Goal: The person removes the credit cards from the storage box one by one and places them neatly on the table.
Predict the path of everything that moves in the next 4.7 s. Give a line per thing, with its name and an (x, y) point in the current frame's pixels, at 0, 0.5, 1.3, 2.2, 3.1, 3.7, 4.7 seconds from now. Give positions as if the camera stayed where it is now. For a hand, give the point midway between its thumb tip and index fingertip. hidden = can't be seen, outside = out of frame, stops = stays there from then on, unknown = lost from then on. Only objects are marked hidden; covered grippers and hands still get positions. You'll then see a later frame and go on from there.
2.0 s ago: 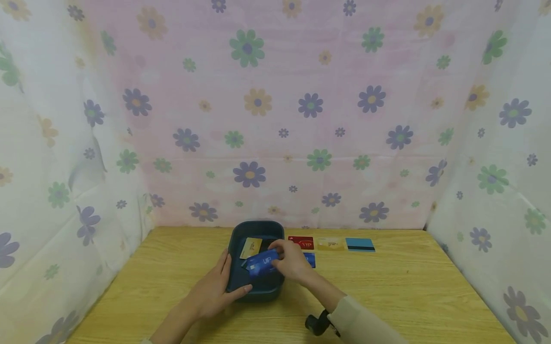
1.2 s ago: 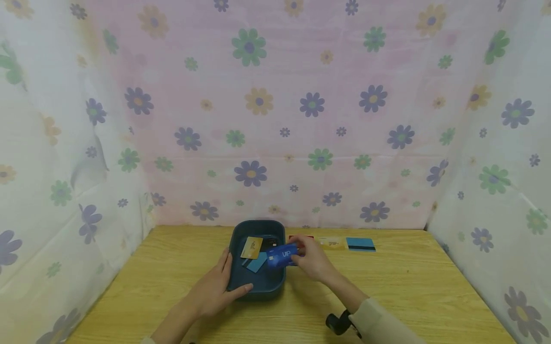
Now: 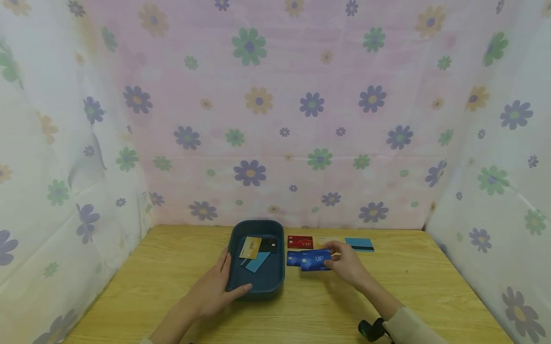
dark blue VIP card: (316, 260) (329, 260) stops
right hand: (318, 256) (329, 256) (335, 255) (333, 256) (332, 258) (326, 251) (285, 251)

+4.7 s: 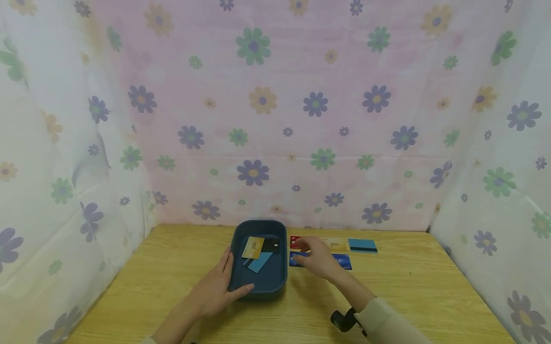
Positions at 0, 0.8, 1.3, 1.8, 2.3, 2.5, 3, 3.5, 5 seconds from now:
gold VIP card: (253, 247) (253, 247) (253, 247) (252, 247) (252, 248) (252, 248) (253, 250) (252, 252) (255, 264)
right hand: (287, 251) (255, 246) (250, 244) (251, 244) (250, 245) (250, 247) (254, 249) (252, 243) (255, 257)

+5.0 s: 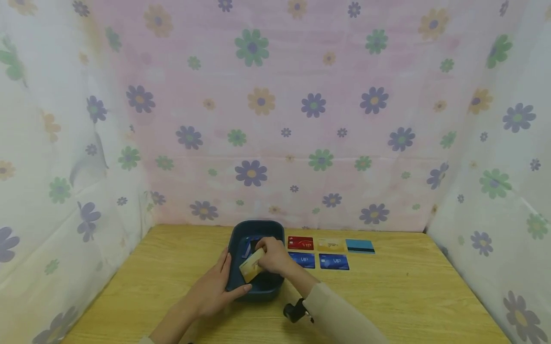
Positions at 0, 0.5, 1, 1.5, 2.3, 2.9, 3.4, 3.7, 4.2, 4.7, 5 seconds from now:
gold VIP card: (253, 265) (260, 263) (275, 257) (286, 254) (324, 252) (354, 254) (365, 259) stops
right hand: (253, 257) (259, 256) (274, 252) (284, 250) (322, 248) (351, 249) (364, 253) (365, 256) stops

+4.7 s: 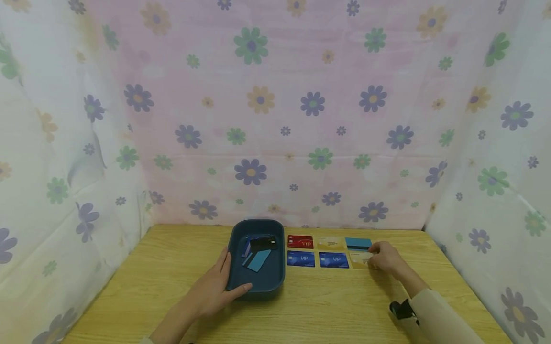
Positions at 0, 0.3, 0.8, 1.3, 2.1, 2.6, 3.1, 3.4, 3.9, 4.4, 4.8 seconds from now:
right hand: (363, 256) (363, 257) (363, 255) (336, 246) (297, 248) (275, 253) (255, 248) (251, 240) (255, 242) (252, 245) (252, 246)

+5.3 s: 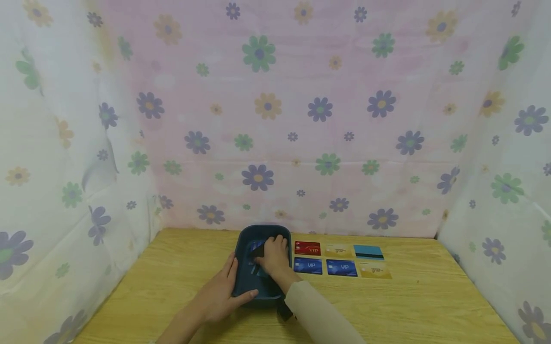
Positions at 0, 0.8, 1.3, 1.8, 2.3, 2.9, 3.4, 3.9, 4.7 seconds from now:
black card: (259, 252) (253, 259) (257, 261) (261, 264) (274, 264) (286, 263) (295, 262) (305, 262) (313, 276)
right hand: (258, 249) (253, 248) (253, 253) (261, 257) (274, 259) (287, 257) (296, 258) (308, 259) (315, 274)

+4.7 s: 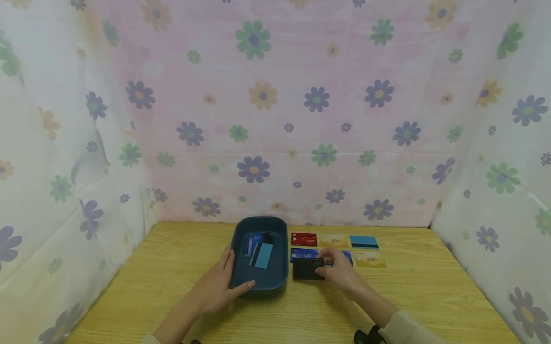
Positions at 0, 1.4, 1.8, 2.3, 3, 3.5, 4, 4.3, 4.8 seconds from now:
black card: (309, 269) (306, 279) stops
right hand: (311, 265) (307, 275) (307, 276) (305, 263) (268, 255) (255, 250) (254, 245) (253, 248) (252, 254)

